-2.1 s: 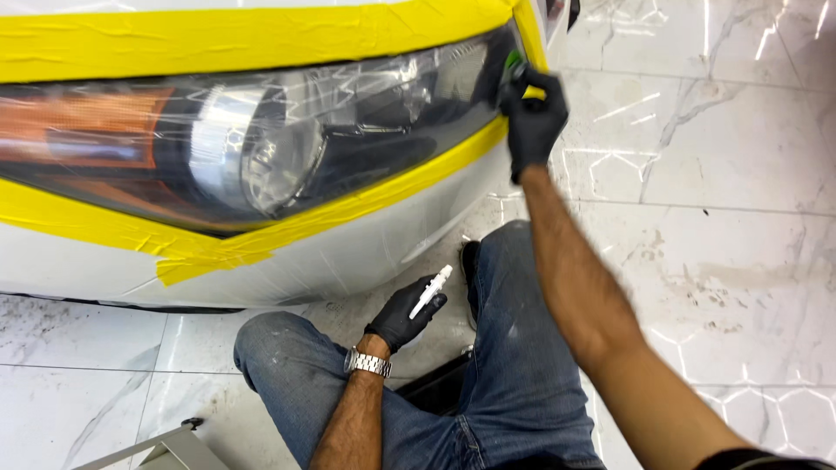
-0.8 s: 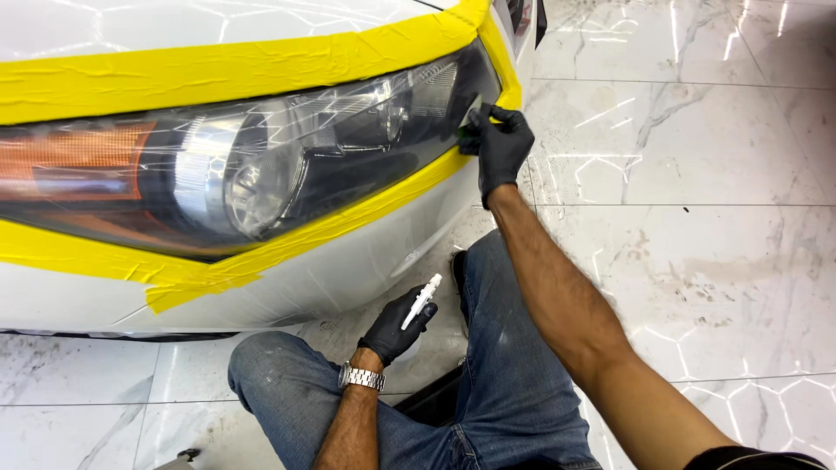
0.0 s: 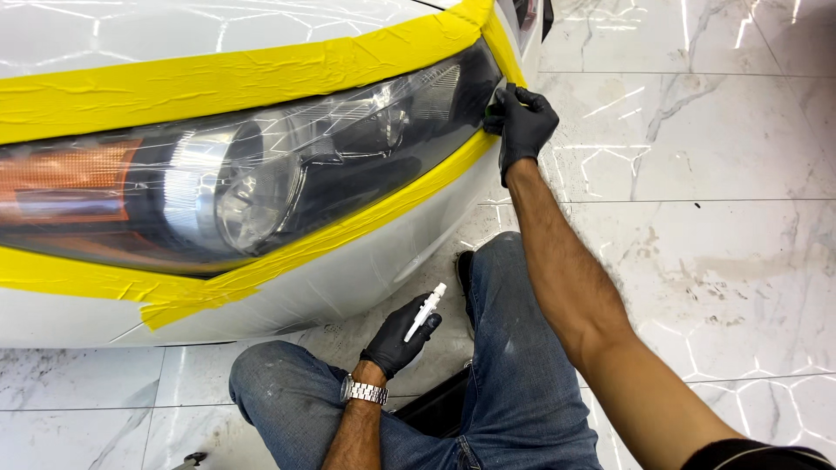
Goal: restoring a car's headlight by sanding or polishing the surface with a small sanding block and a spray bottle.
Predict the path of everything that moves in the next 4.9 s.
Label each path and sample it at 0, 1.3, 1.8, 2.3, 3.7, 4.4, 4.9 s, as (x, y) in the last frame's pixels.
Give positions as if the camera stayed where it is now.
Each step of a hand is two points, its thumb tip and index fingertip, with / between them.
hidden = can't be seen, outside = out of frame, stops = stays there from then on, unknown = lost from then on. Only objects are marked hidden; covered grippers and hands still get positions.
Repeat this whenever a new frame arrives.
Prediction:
small green sanding block: (495, 104) (484, 116) (482, 100) (499, 92) (460, 70) (464, 114) (463, 114)
right hand: (495, 92)/(510, 92) (486, 99)/(499, 104) (482, 90)/(487, 93) (504, 81)/(510, 85) (463, 77)/(473, 81) (475, 100)/(487, 97) (463, 105)/(476, 104)

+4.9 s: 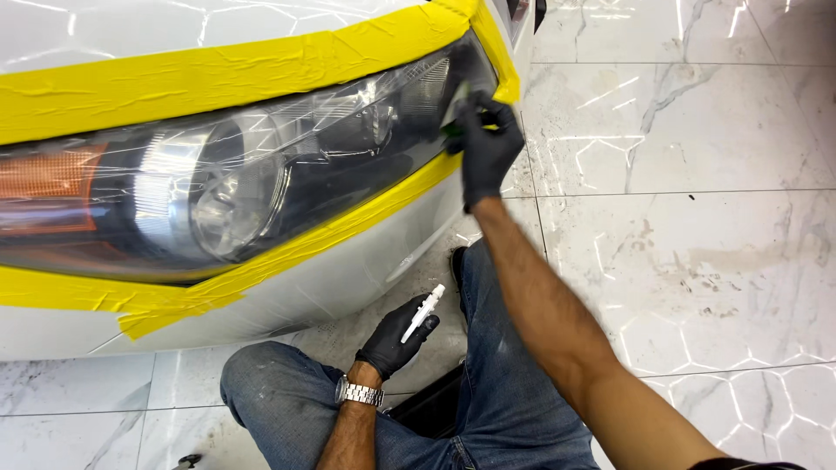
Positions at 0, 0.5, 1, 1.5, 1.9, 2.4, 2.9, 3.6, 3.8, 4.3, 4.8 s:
small green sanding block: (456, 111) (481, 98) (492, 92) (477, 104) (477, 92) (419, 96) (445, 105) (477, 112) (400, 140) (448, 124) (477, 105)
right hand: (456, 102)/(469, 101) (484, 83)/(492, 80) (496, 84)/(505, 85) (483, 94)/(492, 95) (482, 85)/(491, 83) (438, 97)/(450, 90) (454, 104)/(469, 103) (481, 103)/(496, 99) (399, 152)/(423, 140) (439, 131)/(459, 119) (487, 91)/(496, 96)

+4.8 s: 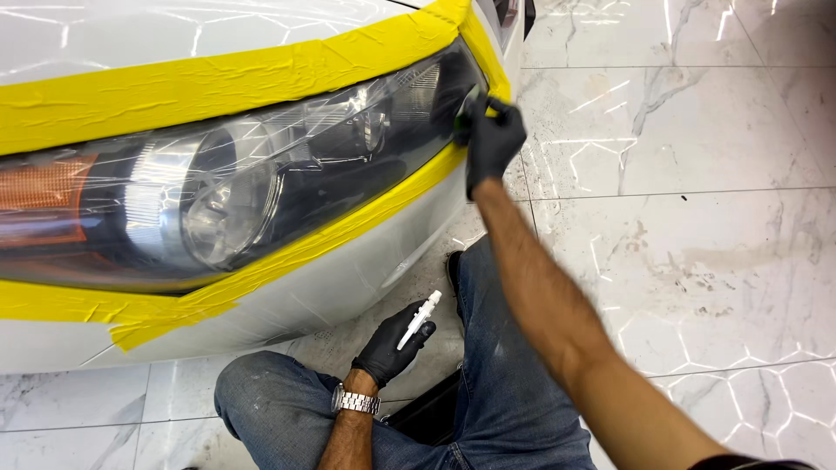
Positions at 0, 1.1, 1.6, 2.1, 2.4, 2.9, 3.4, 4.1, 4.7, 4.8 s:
small green sanding block: (468, 108) (475, 105) (462, 95) (425, 112) (480, 81) (469, 71) (474, 92) (467, 109) (466, 125) (469, 115)
right hand: (476, 95)/(486, 100) (482, 94)/(495, 107) (475, 98)/(487, 94) (437, 119)/(450, 116) (479, 76)/(489, 69) (463, 82)/(477, 70) (472, 85)/(488, 80) (471, 92)/(478, 94) (471, 103)/(480, 105) (471, 105)/(482, 106)

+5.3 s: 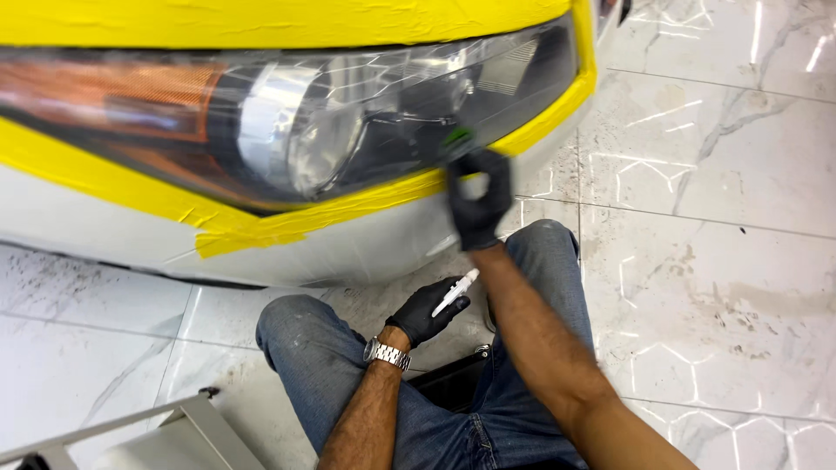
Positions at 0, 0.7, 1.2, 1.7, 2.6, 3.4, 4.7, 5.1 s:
small green sanding block: (456, 144) (366, 183) (329, 209) (354, 201) (380, 182) (355, 182) (367, 181) (352, 195)
spray bottle with white nozzle: (455, 294) (445, 297) (443, 293) (445, 285) stops
left hand: (466, 300)/(465, 278) (462, 299)/(460, 278) (460, 293)/(456, 272) stops
right hand: (439, 162)/(454, 158) (379, 190)/(382, 189) (342, 211)/(335, 221) (363, 208)/(365, 216) (387, 190)/(380, 201) (373, 186)/(365, 198) (379, 181)/(372, 189) (361, 199)/(361, 202)

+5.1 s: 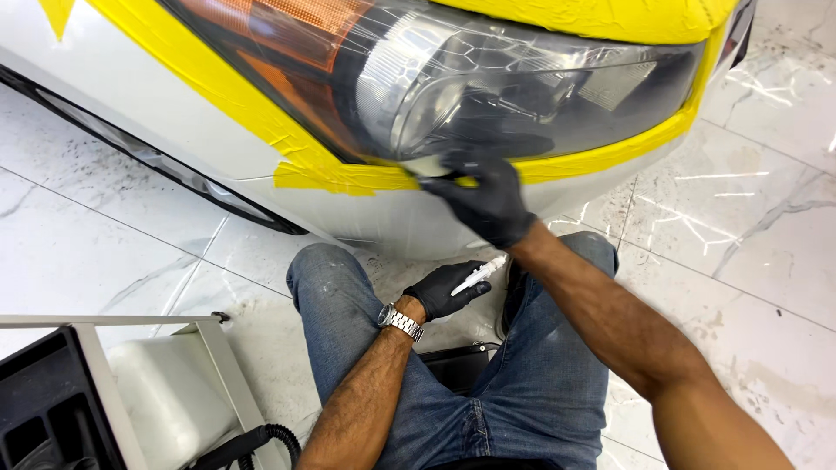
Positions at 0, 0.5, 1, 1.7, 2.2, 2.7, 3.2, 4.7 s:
small green sanding block: (426, 166) (396, 172) (437, 171) (403, 169) (421, 172) (441, 171) (459, 171) (416, 162)
spray bottle with white nozzle: (478, 275) (471, 279) (475, 275) (469, 280) (470, 281) (474, 278) (474, 277) (458, 287)
left hand: (489, 286)/(490, 266) (489, 286)/(489, 265) (487, 286)/(486, 265) (486, 287)/(487, 268) (487, 288)/(486, 268) (486, 285)/(485, 267) (487, 286)/(486, 267) (474, 292)/(476, 277)
right hand: (433, 172)/(432, 175) (411, 177)/(404, 185) (442, 181)/(432, 190) (420, 177)/(409, 183) (430, 180)/(417, 185) (441, 178)/(431, 177) (465, 181)/(456, 185) (423, 177)/(441, 161)

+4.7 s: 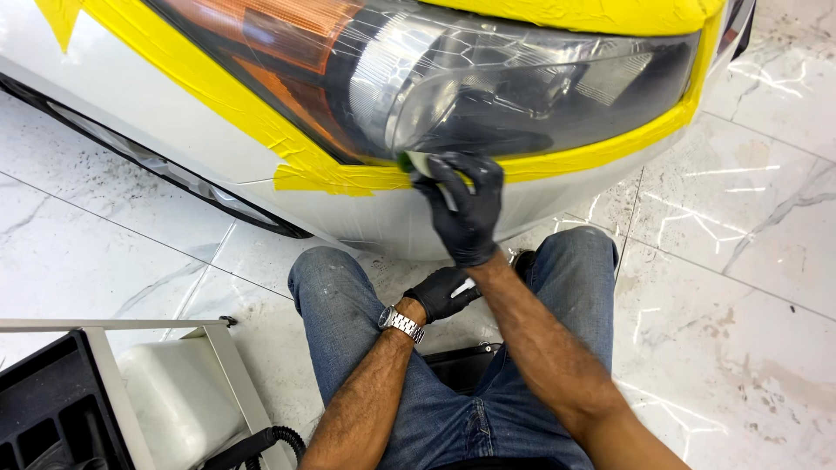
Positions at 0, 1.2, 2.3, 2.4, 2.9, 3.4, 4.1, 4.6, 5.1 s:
small green sanding block: (417, 162) (424, 172) (444, 159) (379, 154) (411, 152) (394, 154) (485, 150) (475, 148) (463, 143)
spray bottle with white nozzle: (464, 287) (480, 277) (485, 276) (478, 279) (482, 282) (481, 280) (481, 278) stops
left hand: (480, 292)/(482, 277) (493, 285)/(491, 265) (496, 288)/(495, 269) (496, 287)/(496, 268) (495, 290)/(493, 271) (492, 290)/(489, 273) (490, 285)/(489, 269) stops
right hand: (425, 177)/(441, 160) (437, 178)/(430, 169) (463, 164)/(464, 146) (411, 169)/(399, 157) (429, 166)/(425, 147) (419, 168)/(413, 148) (483, 163)/(487, 143) (478, 160)/(483, 142) (469, 156)/(474, 135)

